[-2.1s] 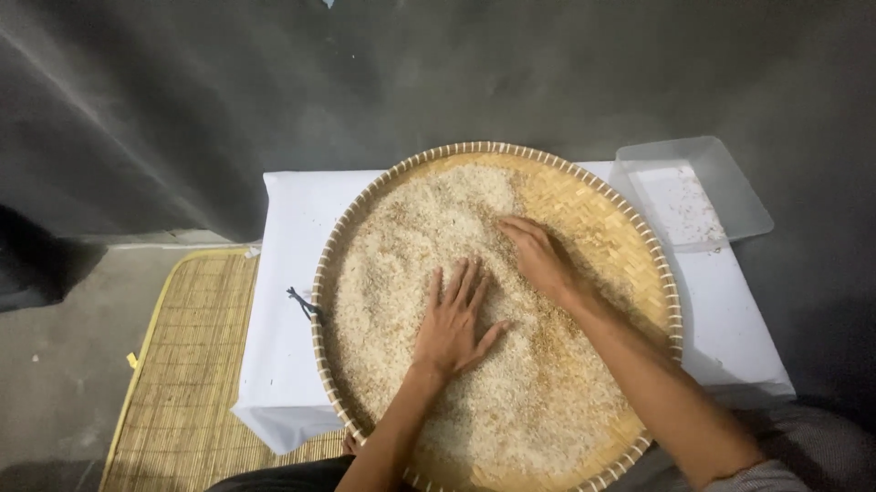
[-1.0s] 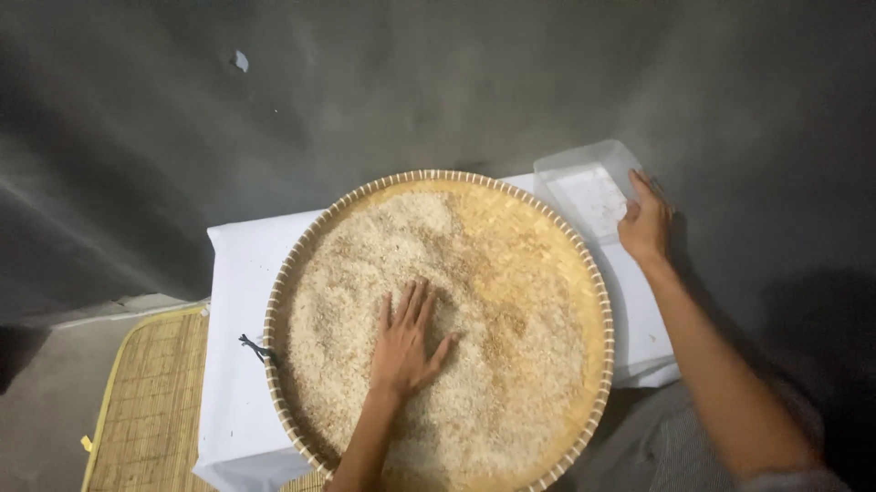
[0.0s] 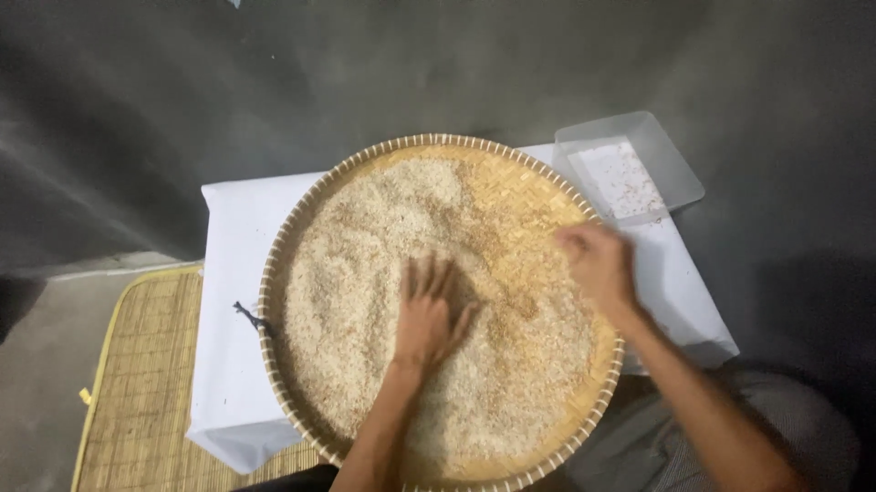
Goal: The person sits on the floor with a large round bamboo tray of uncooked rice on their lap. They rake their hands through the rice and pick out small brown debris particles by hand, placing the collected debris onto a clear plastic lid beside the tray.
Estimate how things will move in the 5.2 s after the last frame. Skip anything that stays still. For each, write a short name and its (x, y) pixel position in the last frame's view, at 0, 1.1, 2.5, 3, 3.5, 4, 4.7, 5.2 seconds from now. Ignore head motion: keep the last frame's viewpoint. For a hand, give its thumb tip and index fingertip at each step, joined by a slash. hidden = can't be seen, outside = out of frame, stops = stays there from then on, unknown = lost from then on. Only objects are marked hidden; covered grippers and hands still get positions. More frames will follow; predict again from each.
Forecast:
uncooked white rice: (394, 301) (396, 305) (396, 305) (396, 305) (399, 302) (399, 305) (390, 295) (381, 278)
left hand: (481, 303)/(457, 272) (459, 289)/(442, 256) (455, 287)/(438, 268) (461, 288)/(443, 270) (566, 365)/(546, 291) (498, 240)/(473, 195) (434, 215)/(438, 205) (381, 156)/(410, 129)
right hand: (561, 242)/(558, 236) (497, 250)/(493, 240) (490, 269)/(482, 262) (623, 163)/(626, 146) (571, 227)/(562, 210) (545, 238)/(555, 210) (454, 207)/(456, 193) (453, 166)/(428, 155)

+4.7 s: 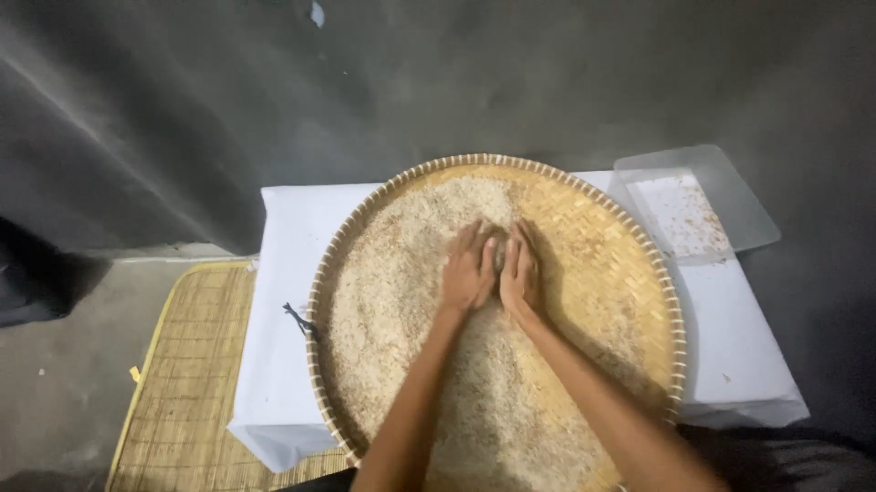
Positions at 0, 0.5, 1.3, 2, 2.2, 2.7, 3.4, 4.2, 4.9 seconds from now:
uncooked white rice: (438, 314) (441, 303) (468, 376) (483, 393) (483, 389) (453, 336) (445, 326) stops
left hand: (493, 238)/(495, 226) (463, 181)/(490, 154) (469, 40)/outside (501, 47)/(514, 38) (512, 64)/(503, 39) (513, 269)/(501, 230) (505, 271)/(492, 248) (483, 308)/(496, 271) (576, 376)/(565, 310)
right hand: (514, 232)/(515, 216) (526, 193)/(499, 179) (568, 71)/(515, 70) (568, 38)/(498, 24) (566, 47)/(496, 58) (543, 286)/(536, 251) (564, 306)/(559, 282) (588, 300)/(589, 257) (712, 231)/(678, 211)

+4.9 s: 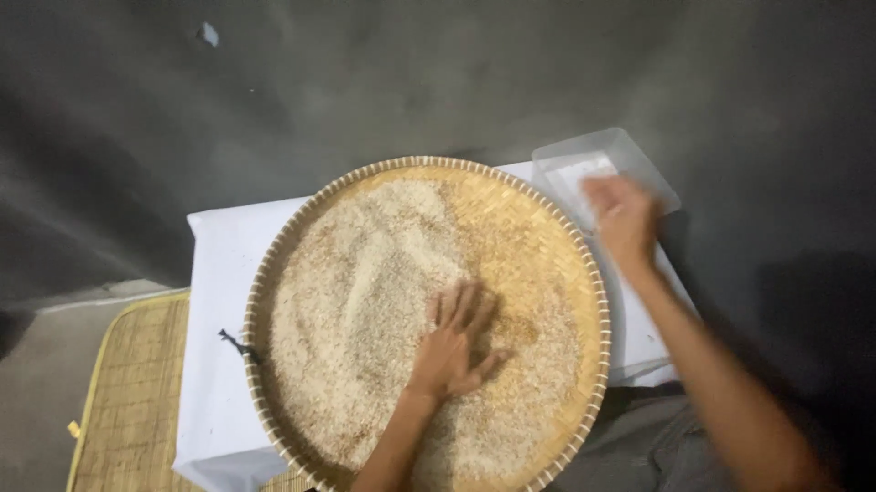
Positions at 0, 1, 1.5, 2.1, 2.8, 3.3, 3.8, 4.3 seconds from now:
left hand: (516, 355)/(500, 295) (485, 333)/(475, 295) (445, 303)/(447, 285) (362, 310)/(320, 276) (379, 258)/(359, 233) (371, 251)/(355, 223) (379, 259)/(358, 231) (489, 240)/(477, 215)
right hand: (615, 199)/(583, 187) (506, 312)/(496, 304) (565, 199)/(563, 206) (473, 328)/(489, 273) (445, 334)/(406, 292) (410, 242)/(409, 221) (456, 286)/(444, 259) (528, 231)/(515, 222)

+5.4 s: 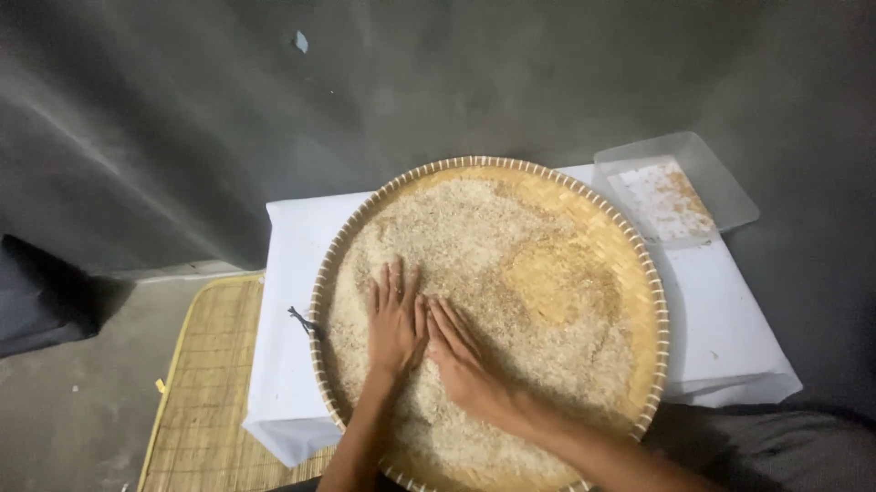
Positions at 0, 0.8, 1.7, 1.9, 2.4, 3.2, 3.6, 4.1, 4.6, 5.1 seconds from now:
left hand: (422, 297)/(419, 265) (435, 299)/(426, 270) (440, 309)/(439, 272) (486, 346)/(488, 295) (446, 299)/(450, 264) (447, 293)/(444, 263) (444, 288)/(431, 247) (521, 316)/(501, 264) (443, 276)/(435, 256) (441, 277)/(444, 261)
right hand: (429, 347)/(427, 313) (490, 319)/(496, 281) (554, 296)/(540, 294) (535, 317)/(524, 311) (555, 289)/(550, 287) (497, 279)/(482, 264) (496, 271)/(487, 269) (565, 260)/(582, 235) (476, 293)/(470, 281) (538, 255)/(545, 235)

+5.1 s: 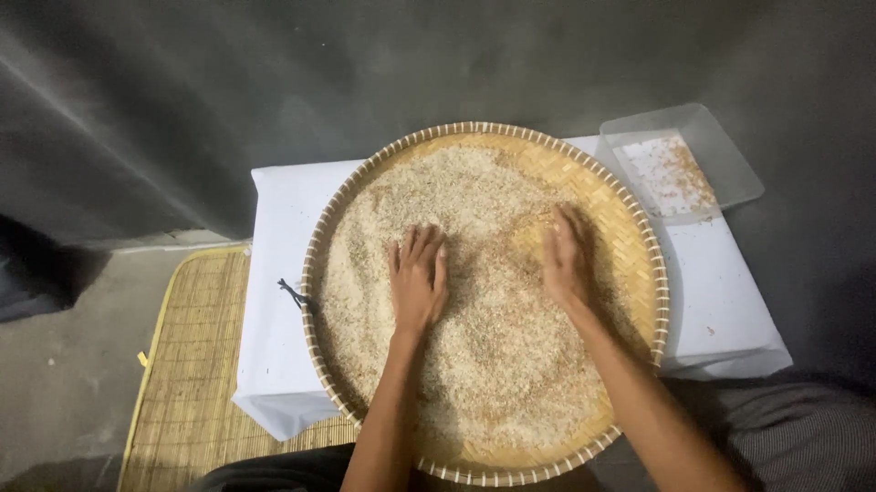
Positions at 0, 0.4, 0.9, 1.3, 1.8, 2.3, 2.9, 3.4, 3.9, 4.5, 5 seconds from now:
left hand: (444, 250)/(446, 234) (445, 248)/(447, 234) (446, 246)/(446, 234) (447, 248)/(449, 236) (442, 247)/(443, 234) (470, 251)/(442, 223) (544, 329)/(531, 321) (413, 261)/(404, 224) stops
right hand: (544, 230)/(550, 209) (446, 319)/(437, 294) (484, 275)/(464, 279) (507, 252)/(519, 216) (451, 302)/(442, 292) (524, 242)/(544, 214) (553, 232)/(543, 217) (501, 263)/(500, 238) (448, 248)/(439, 247) (636, 182)/(617, 174) (576, 218)/(573, 210)

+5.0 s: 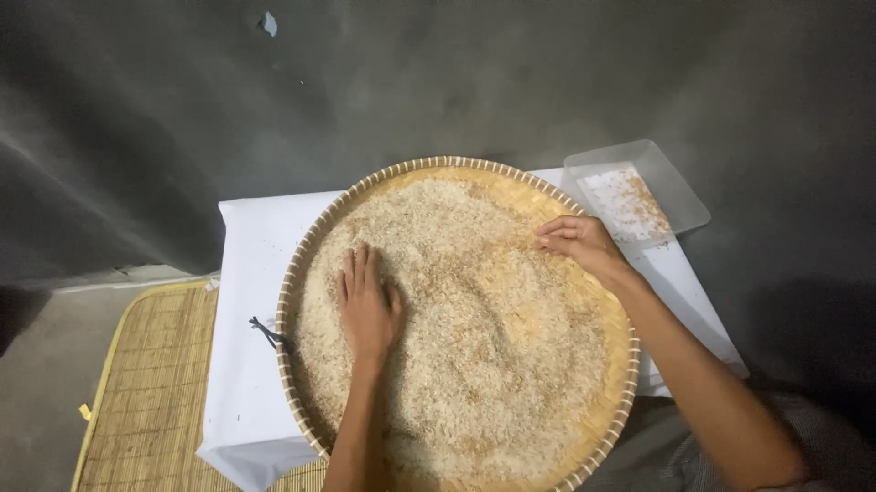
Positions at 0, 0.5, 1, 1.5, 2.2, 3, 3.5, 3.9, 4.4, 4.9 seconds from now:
left hand: (392, 286)/(376, 251) (394, 284)/(380, 252) (397, 279)/(377, 255) (415, 272)/(384, 243) (490, 326)/(482, 310) (415, 290)/(399, 262) (415, 290)/(417, 261) (396, 262)/(356, 239) (536, 313)/(528, 263) (387, 283)/(350, 248)
right hand: (544, 239)/(540, 231) (604, 201)/(627, 168) (473, 276)/(466, 274) (582, 219)/(585, 209) (495, 257)/(491, 247) (454, 260)/(450, 258) (611, 187)/(608, 185) (522, 256)/(514, 232) (545, 253)/(536, 236) (506, 263)/(516, 235)

